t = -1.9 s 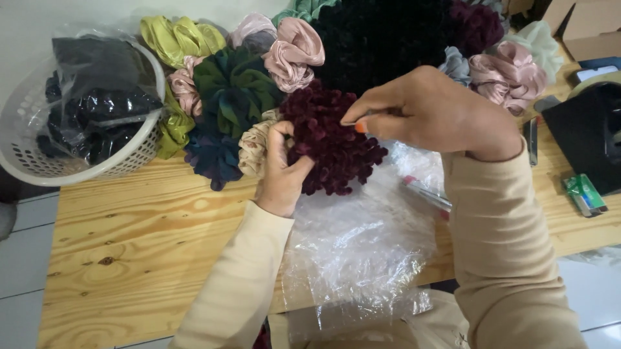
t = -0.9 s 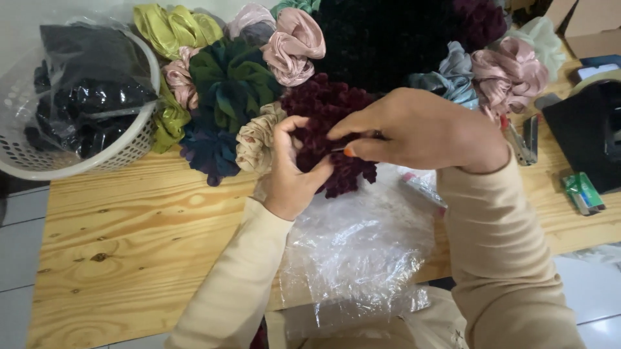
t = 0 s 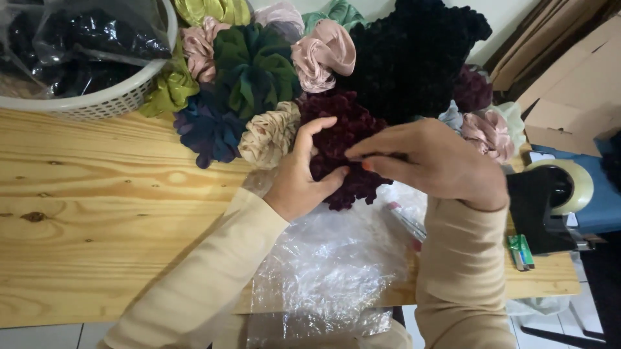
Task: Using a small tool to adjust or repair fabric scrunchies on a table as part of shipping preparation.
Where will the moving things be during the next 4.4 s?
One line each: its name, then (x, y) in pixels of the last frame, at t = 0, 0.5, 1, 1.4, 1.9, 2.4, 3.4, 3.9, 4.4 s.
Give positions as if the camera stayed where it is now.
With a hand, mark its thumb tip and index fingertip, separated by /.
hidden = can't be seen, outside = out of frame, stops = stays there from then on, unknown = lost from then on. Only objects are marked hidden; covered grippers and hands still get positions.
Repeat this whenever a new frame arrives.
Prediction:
small black thread snips: (373, 158) (374, 147) (375, 149) (385, 147) (380, 158) (399, 152) (372, 147) (381, 147) (380, 143)
left hand: (345, 169)/(333, 120) (343, 167)/(331, 138) (340, 168)/(332, 140) (342, 169)/(331, 146) (337, 148)/(310, 153) (342, 166)/(325, 149) (343, 161)/(319, 150) stops
right hand: (366, 164)/(346, 154) (367, 153)/(353, 145) (363, 155)/(351, 147) (376, 150)/(362, 144) (366, 166)/(353, 160) (390, 155)/(374, 149) (362, 156)/(348, 142) (376, 151)/(361, 138) (374, 140)/(359, 141)

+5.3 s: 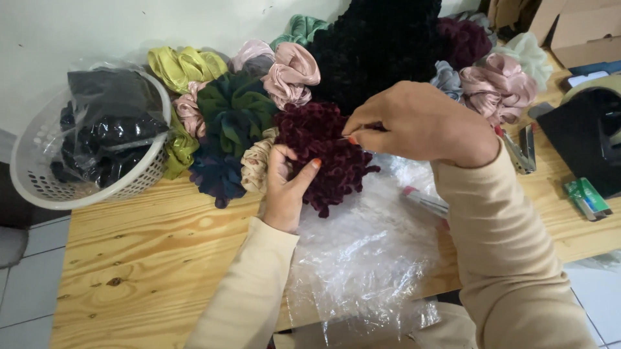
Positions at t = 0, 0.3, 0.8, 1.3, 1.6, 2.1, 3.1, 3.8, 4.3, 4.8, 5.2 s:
small black thread snips: (365, 131) (360, 124) (349, 136) (347, 140) (354, 137) (357, 139) (358, 141) (349, 166) (362, 137) (363, 147) (372, 118)
left hand: (315, 161)/(296, 161) (316, 161)/(297, 160) (319, 164)/(299, 163) (325, 171)/(308, 165) (319, 170)/(301, 166) (318, 170)/(302, 167) (322, 164)/(301, 173) (305, 163)/(299, 136) (322, 167)/(296, 139) (316, 168)/(312, 168) (326, 170)/(316, 169)
right hand: (355, 133)/(345, 134) (357, 118)/(375, 138) (341, 141)/(332, 136) (338, 144)/(326, 143) (351, 135)/(338, 141) (349, 147)/(337, 140) (351, 145)/(342, 147) (340, 172)/(315, 160) (352, 146)/(341, 130) (352, 158)/(332, 150) (363, 124)/(345, 114)

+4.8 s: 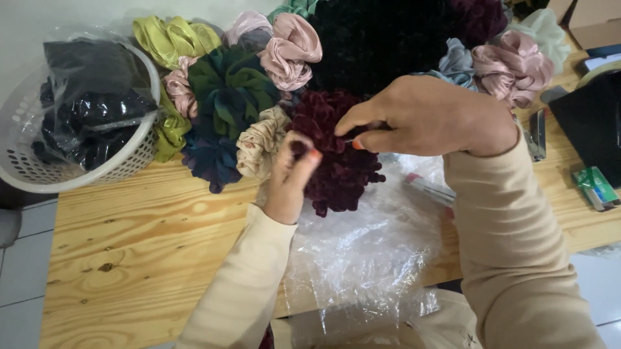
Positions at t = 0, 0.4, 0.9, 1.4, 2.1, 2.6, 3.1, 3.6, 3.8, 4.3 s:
small black thread snips: (369, 131) (379, 98) (352, 121) (352, 130) (363, 118) (367, 111) (345, 137) (353, 154) (357, 138) (349, 157)
left hand: (316, 152)/(313, 153) (327, 155)/(317, 153) (333, 161)/(313, 161) (324, 152)/(306, 155) (321, 149)/(303, 155) (320, 150)/(304, 153) (327, 155)/(305, 146) (319, 145)/(300, 154) (321, 156)/(303, 153) (318, 148)/(313, 160)
right hand: (356, 142)/(335, 133) (369, 106)/(349, 94) (344, 127)/(324, 122) (343, 137)/(330, 135) (351, 126)/(338, 122) (366, 105)/(357, 111) (343, 142)/(316, 137) (347, 163)/(321, 159) (348, 149)/(325, 141) (342, 165)/(316, 161)

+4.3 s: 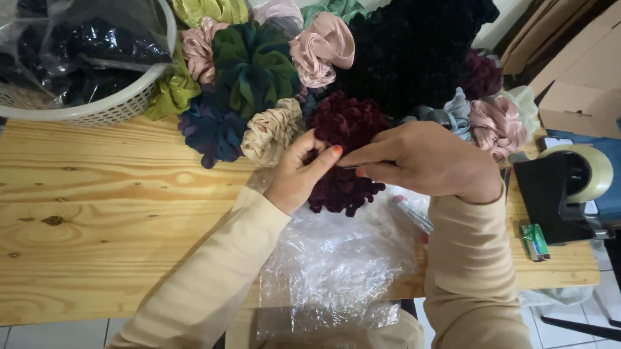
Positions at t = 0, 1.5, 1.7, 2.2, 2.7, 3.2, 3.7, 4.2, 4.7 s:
burgundy velvet ruffled scrunchie: (345, 153) (341, 138) (342, 137) (344, 137) (344, 136) (343, 139) stops
small black thread snips: (369, 166) (382, 152) (380, 148) (390, 143) (399, 133) (397, 135) (396, 129) (375, 140) (378, 137)
left hand: (337, 150)/(328, 160) (332, 166)/(327, 153) (334, 167)/(329, 156) (333, 149)/(327, 136) (328, 148)/(323, 142) (332, 153)/(320, 147) (336, 156)/(328, 146) (337, 159)/(329, 153) (333, 156)/(344, 141)
right hand: (361, 172)/(335, 162) (373, 155)/(352, 146) (370, 148)/(350, 145) (380, 144)/(359, 140) (390, 137)/(371, 128) (389, 137)/(367, 128) (392, 130)/(367, 121) (374, 142)/(349, 133) (374, 140)/(349, 132)

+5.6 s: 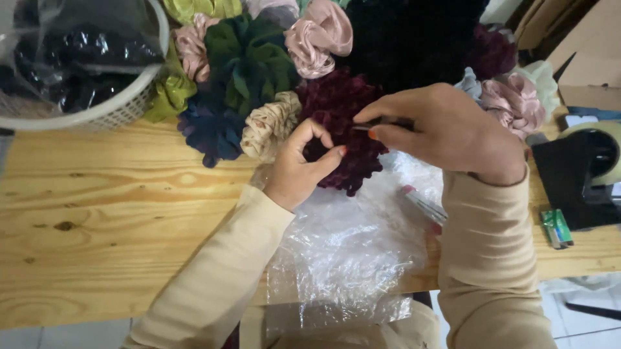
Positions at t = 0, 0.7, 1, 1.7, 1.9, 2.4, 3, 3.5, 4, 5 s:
small black thread snips: (382, 124) (407, 134) (405, 127) (416, 117) (408, 123) (399, 128) (395, 131) (390, 143) (394, 126) (392, 131)
left hand: (342, 147)/(326, 149) (342, 146)/(325, 147) (341, 144)/(325, 146) (337, 141)/(323, 143) (331, 144)/(318, 142) (321, 151)/(314, 141) (337, 162)/(331, 151) (338, 158)/(341, 139) (339, 147)/(335, 161) (334, 159)/(338, 147)
right hand: (373, 131)/(356, 120) (389, 143)/(374, 129) (391, 139)/(379, 119) (406, 124)/(406, 115) (398, 128)/(391, 122) (383, 134)/(368, 114) (378, 136)/(362, 122) (376, 156)/(362, 140) (377, 129)/(363, 122) (375, 133)/(359, 129)

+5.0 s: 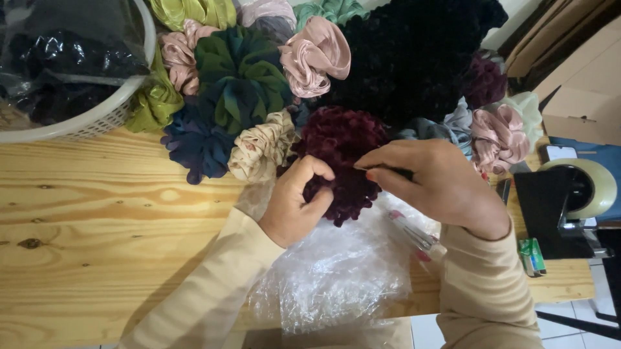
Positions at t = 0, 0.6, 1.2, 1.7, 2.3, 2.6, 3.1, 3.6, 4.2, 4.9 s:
small black thread snips: (388, 171) (398, 168) (376, 170) (380, 167) (388, 168) (389, 172) (392, 167) (384, 168) (391, 178) (378, 174)
left hand: (327, 186)/(332, 176) (300, 156)/(291, 182) (339, 185)/(311, 193) (326, 174)/(307, 130) (327, 168)/(296, 180) (327, 176)/(312, 177) (328, 175)/(319, 157) (329, 183)/(324, 180) (324, 177)/(324, 165) (331, 196)/(340, 194)
right hand: (370, 171)/(354, 164) (378, 170)/(366, 164) (361, 171)/(348, 163) (365, 172)/(354, 157) (372, 172)/(361, 163) (374, 180)/(357, 151) (379, 176)/(365, 136) (369, 174)/(357, 143) (378, 186)/(355, 163) (366, 178)/(350, 160)

